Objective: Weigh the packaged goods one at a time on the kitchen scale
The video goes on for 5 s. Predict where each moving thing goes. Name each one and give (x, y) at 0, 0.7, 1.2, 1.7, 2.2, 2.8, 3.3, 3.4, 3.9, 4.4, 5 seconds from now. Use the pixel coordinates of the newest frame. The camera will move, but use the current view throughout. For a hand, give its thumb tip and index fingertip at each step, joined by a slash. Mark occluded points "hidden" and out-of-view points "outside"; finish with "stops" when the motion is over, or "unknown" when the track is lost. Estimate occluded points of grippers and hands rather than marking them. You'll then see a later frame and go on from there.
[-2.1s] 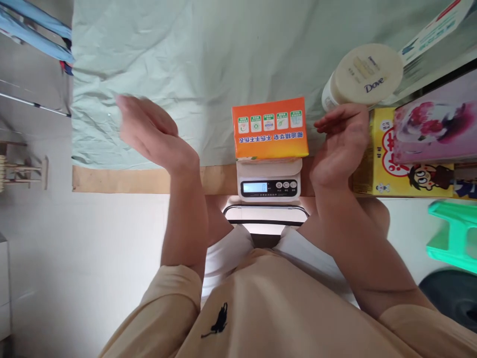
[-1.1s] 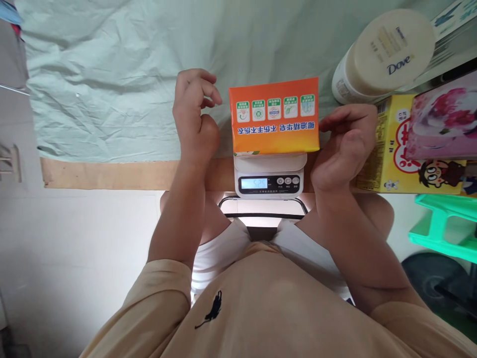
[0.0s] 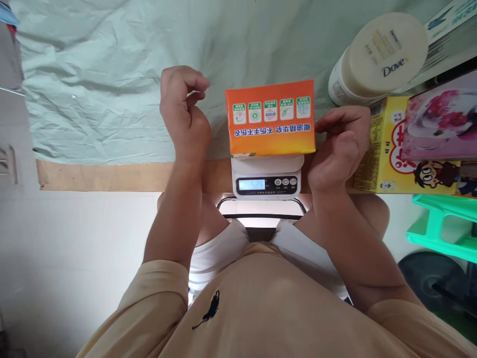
orange soap box: (271, 119) (271, 119) (271, 119) (261, 128) (257, 113) outside outside outside stops
white Dove jar: (380, 60) (380, 60) (380, 60) (380, 60) (380, 60) (380, 60) (380, 60) (380, 60) (358, 74) (351, 68) (253, 130)
left hand: (201, 96)/(206, 89) (217, 95)/(205, 90) (205, 94)/(209, 93) (197, 108)/(205, 104) (193, 103)/(202, 96) (188, 93)/(194, 84) (189, 93)/(193, 83) (189, 94)/(193, 84) (190, 97)/(195, 88) (186, 94)/(188, 91) (195, 103)/(198, 97)
right hand: (339, 136)/(308, 106) (342, 141)/(317, 128) (343, 144)/(327, 130) (262, 155)/(240, 101) (255, 146)/(238, 72) (327, 14)/outside outside outside (348, 96)/(363, 44) (342, 113)/(350, 17) (251, 162)/(236, 98)

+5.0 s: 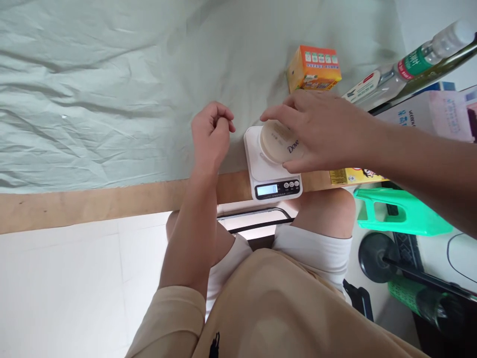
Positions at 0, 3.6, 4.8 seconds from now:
white Dove jar: (279, 143) (68, 198) (68, 198)
left hand: (221, 127)/(232, 122) (248, 162)/(251, 170) unknown
right hand: (275, 167)/(260, 123) (393, 250)/(379, 218) unknown

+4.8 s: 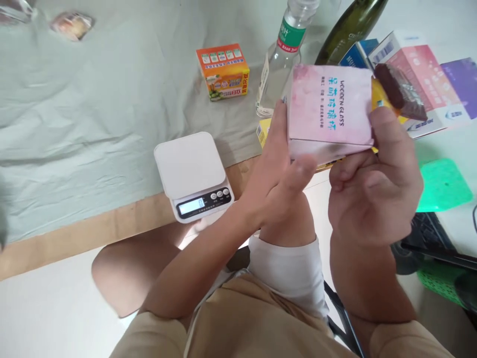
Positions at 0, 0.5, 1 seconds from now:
pink drinking-glass box: hidden (162, 126) (169, 144)

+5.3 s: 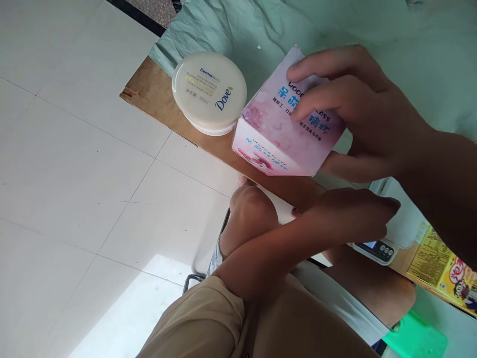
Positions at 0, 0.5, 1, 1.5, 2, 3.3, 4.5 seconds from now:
pink drinking-glass box: (287, 119) (253, 117) stops
yellow cream puff box: hidden (452, 248) (452, 248) (459, 252) (457, 257) (431, 200) (431, 195)
right hand: (346, 99)/(348, 88) (425, 268)/(465, 261) (428, 298)/(448, 300) (426, 290)/(443, 288) unknown

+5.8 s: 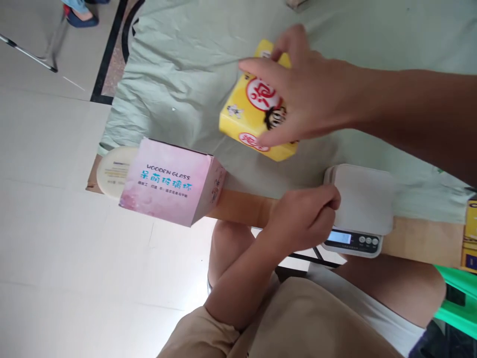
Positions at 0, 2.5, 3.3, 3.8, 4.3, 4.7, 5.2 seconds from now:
yellow cream puff box: (259, 104) hidden (189, 106) stops
brown cocoa snack packet: hidden outside outside (417, 218) (380, 200) stops
left hand: (324, 209)/(326, 215) outside outside (408, 224)/(392, 216) (382, 198)/(364, 209) (451, 244)/(370, 247) (411, 200)/(360, 175)
right hand: (248, 145)/(243, 64) outside unknown

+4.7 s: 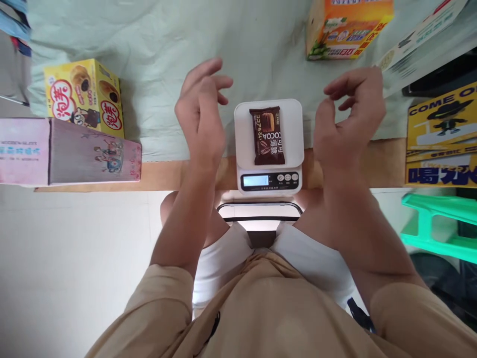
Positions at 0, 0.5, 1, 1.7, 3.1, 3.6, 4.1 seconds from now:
brown cocoa snack packet: (267, 135) (267, 135) (267, 135) (266, 133) (154, 177) (142, 163) (142, 163)
left hand: (259, 148)/(243, 182) (202, 111)/(221, 111) (245, 106)/(237, 114) (232, 110)/(237, 116) unknown
right hand: (327, 111)/(328, 101) (327, 109)/(330, 101) (328, 115)/(330, 106) (255, 148)/(264, 130) (158, 165)/(149, 175) (179, 169)/(175, 164) (146, 153)/(144, 151)

